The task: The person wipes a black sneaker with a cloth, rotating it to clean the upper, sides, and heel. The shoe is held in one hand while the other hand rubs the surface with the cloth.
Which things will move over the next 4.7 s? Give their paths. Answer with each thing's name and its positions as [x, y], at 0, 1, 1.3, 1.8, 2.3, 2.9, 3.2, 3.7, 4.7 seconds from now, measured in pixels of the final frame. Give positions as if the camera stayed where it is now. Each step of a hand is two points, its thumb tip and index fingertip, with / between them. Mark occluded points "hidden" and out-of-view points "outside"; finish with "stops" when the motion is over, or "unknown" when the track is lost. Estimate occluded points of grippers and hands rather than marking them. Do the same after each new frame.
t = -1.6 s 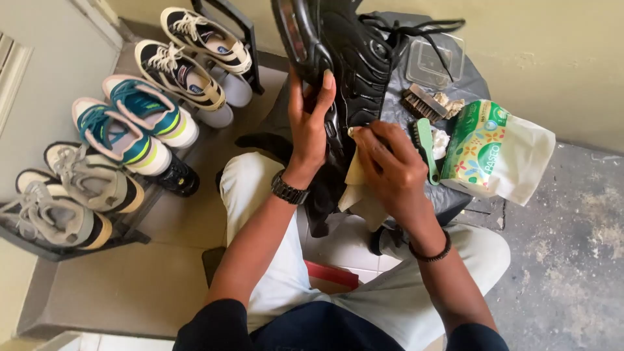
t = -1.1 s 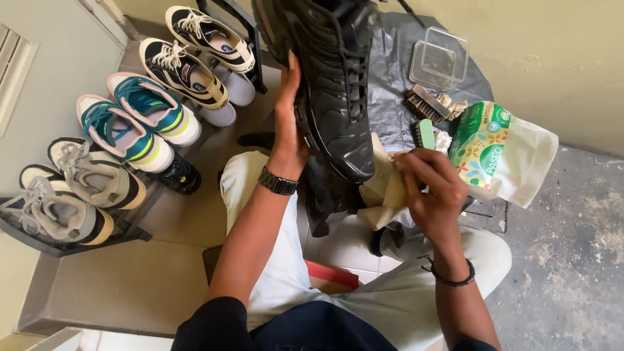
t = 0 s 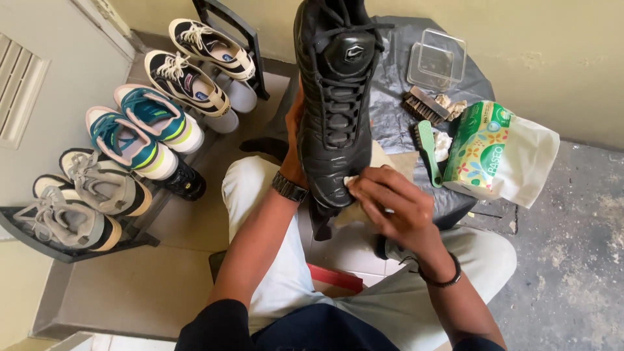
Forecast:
black sneaker: [335, 98] [352, 118] [362, 162] [390, 126] [347, 122] [360, 156] [379, 137] [379, 137] [349, 111]
beige cloth: [375, 185] [476, 248] stops
left hand: [303, 84]/[329, 61] [320, 102]/[386, 105] [340, 126]/[411, 148] [333, 142]/[371, 125] [310, 120]/[334, 100] [339, 160]/[332, 112] [363, 173]/[317, 112] [334, 149]/[360, 142] [334, 141]/[354, 120]
right hand: [347, 188]/[346, 185] [415, 136]/[420, 120] [437, 115]/[459, 59] [503, 88]/[484, 100] [447, 243]/[418, 207] [417, 292]/[420, 257] [418, 240]/[416, 241] [455, 208]/[428, 196] [454, 194]/[462, 151]

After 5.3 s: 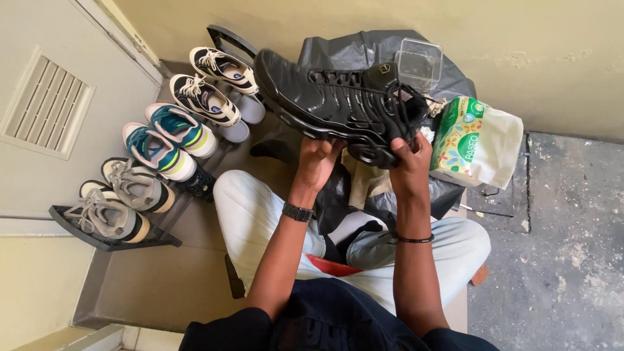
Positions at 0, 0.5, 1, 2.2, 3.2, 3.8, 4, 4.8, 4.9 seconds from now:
black sneaker: [341, 107] [327, 110] [309, 110] [298, 103] [303, 101] [307, 108] [305, 105] [319, 105] [311, 105]
beige cloth: [365, 179] [365, 179] [365, 179] [369, 160] [328, 149] [296, 158] [309, 141] [315, 140] [323, 135]
left hand: [331, 141]/[328, 111] [292, 133]/[295, 116] [269, 129]/[287, 118] [261, 124]/[277, 117] [263, 120]/[281, 110] [275, 133]/[293, 120] [263, 128]/[297, 125] [280, 129]/[312, 108] [277, 127]/[298, 108]
right hand: [393, 139]/[395, 123] [416, 125]/[399, 116] [423, 156]/[424, 150] [389, 152]/[396, 144] [386, 139]/[402, 133] [354, 150]/[356, 139] [362, 147]/[367, 134] [344, 149]/[348, 138] [366, 146]/[367, 135]

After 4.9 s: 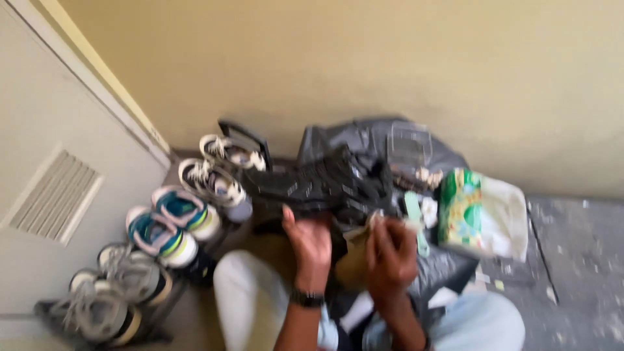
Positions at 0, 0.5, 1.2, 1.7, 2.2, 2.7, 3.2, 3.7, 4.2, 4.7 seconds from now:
black sneaker: [317, 187] [321, 184] [317, 184] [328, 189] [326, 189] [326, 193] [338, 203] [330, 183] [341, 187] [336, 194]
beige cloth: [359, 255] [351, 256] [360, 250] [384, 251] [368, 252] [360, 261] [371, 281] [379, 266] [384, 263] [385, 264]
left hand: [284, 210]/[304, 190] [295, 212]/[311, 194] [290, 207]/[299, 189] [314, 212]/[305, 199] [319, 211]/[299, 191] [309, 218]/[298, 202] [304, 219]/[317, 202] [295, 188]/[305, 178] [310, 191]/[323, 187] [329, 199]/[330, 193]
right hand: [376, 228]/[377, 218] [361, 227]/[360, 217] [383, 222]/[383, 210] [345, 223]/[342, 213] [356, 227]/[355, 215] [370, 237]/[370, 224] [391, 255]/[400, 242] [407, 234]/[408, 220] [409, 234]/[420, 214] [406, 245]/[411, 229]

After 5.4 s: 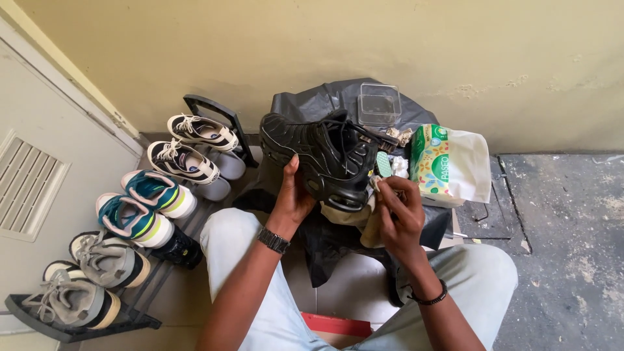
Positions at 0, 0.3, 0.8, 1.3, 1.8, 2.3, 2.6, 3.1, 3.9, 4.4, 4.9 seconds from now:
black sneaker: [317, 158] [322, 162] [327, 166] [325, 164] [324, 165] [320, 161] [317, 157] [308, 153] [301, 154] [307, 155] [325, 171]
beige cloth: [361, 216] [374, 217] [378, 213] [371, 216] [364, 217] [349, 222] [353, 216] [340, 215] [353, 216] stops
left hand: [295, 154]/[317, 153] [298, 156]/[321, 154] [301, 161]/[322, 160] [300, 156]/[322, 156] [295, 151]/[321, 152] [293, 154]/[315, 152] [294, 153]/[312, 150] [309, 159]/[303, 153] [286, 156]/[295, 150] [288, 156]/[300, 150] [291, 150]/[321, 146]
right hand: [382, 194]/[381, 179] [388, 196]/[387, 182] [392, 188]/[386, 175] [373, 199]/[366, 192] [367, 201]/[362, 192] [354, 207]/[346, 201] [358, 202]/[350, 194] [351, 200]/[342, 192] [368, 195]/[360, 183] [363, 193]/[356, 185] [362, 197]/[357, 193]

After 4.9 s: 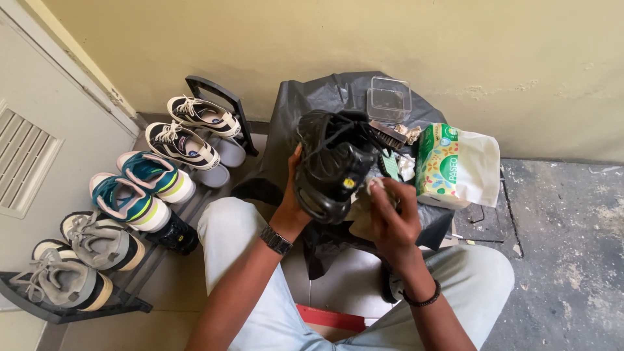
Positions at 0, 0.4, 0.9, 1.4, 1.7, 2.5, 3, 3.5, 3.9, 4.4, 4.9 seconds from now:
black sneaker: [333, 164] [341, 168] [347, 171] [345, 167] [346, 170] [338, 165] [334, 171] [330, 175] [329, 171] [335, 171] [322, 156]
beige cloth: [364, 213] [361, 219] [369, 218] [363, 222] [378, 217] [351, 222] [346, 226] [344, 235] [341, 236] [342, 238] [328, 252]
left hand: [301, 140]/[331, 138] [305, 141]/[335, 138] [306, 142]/[336, 141] [307, 143]/[338, 143] [306, 143]/[337, 144] [308, 141]/[340, 142] [307, 150]/[338, 147] [305, 157]/[337, 152] [303, 160]/[335, 154] [302, 155]/[333, 148] [305, 164]/[315, 146]
right hand: [374, 194]/[370, 189] [367, 207]/[360, 205] [380, 196]/[373, 188] [376, 199]/[370, 191] [395, 182]/[392, 173] [363, 199]/[355, 196] [359, 205]/[354, 193] [347, 226]/[346, 220] [355, 218]/[351, 211] [356, 225]/[353, 217] [343, 241]/[338, 228]

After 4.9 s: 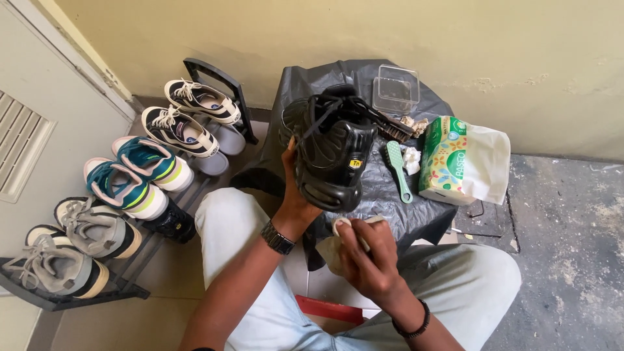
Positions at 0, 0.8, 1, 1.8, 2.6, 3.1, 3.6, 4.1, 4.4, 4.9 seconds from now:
black sneaker: [328, 148] [330, 144] [330, 145] [314, 138] [280, 139] [275, 145] [276, 139] [280, 137] [277, 141] [275, 138]
beige cloth: [333, 250] [333, 242] [332, 242] [343, 234] [351, 225] [350, 230] [358, 233] [361, 235] [355, 234] [343, 226]
left hand: [310, 156]/[322, 138] [295, 141]/[332, 129] [297, 141]/[331, 131] [288, 147]/[317, 141] [320, 178]/[292, 158] [331, 184]/[319, 188] [325, 174]/[296, 158] [332, 162]/[284, 143] [336, 168]/[287, 144] [345, 171]/[295, 144]
right hand: [349, 238]/[345, 224] [360, 227]/[361, 212] [369, 214]/[370, 200] [359, 204]/[391, 184] [384, 203]/[395, 195] [380, 202]/[379, 194] [402, 183]/[400, 165] [387, 178]/[393, 163] [387, 188]/[395, 173] [369, 196]/[375, 186]

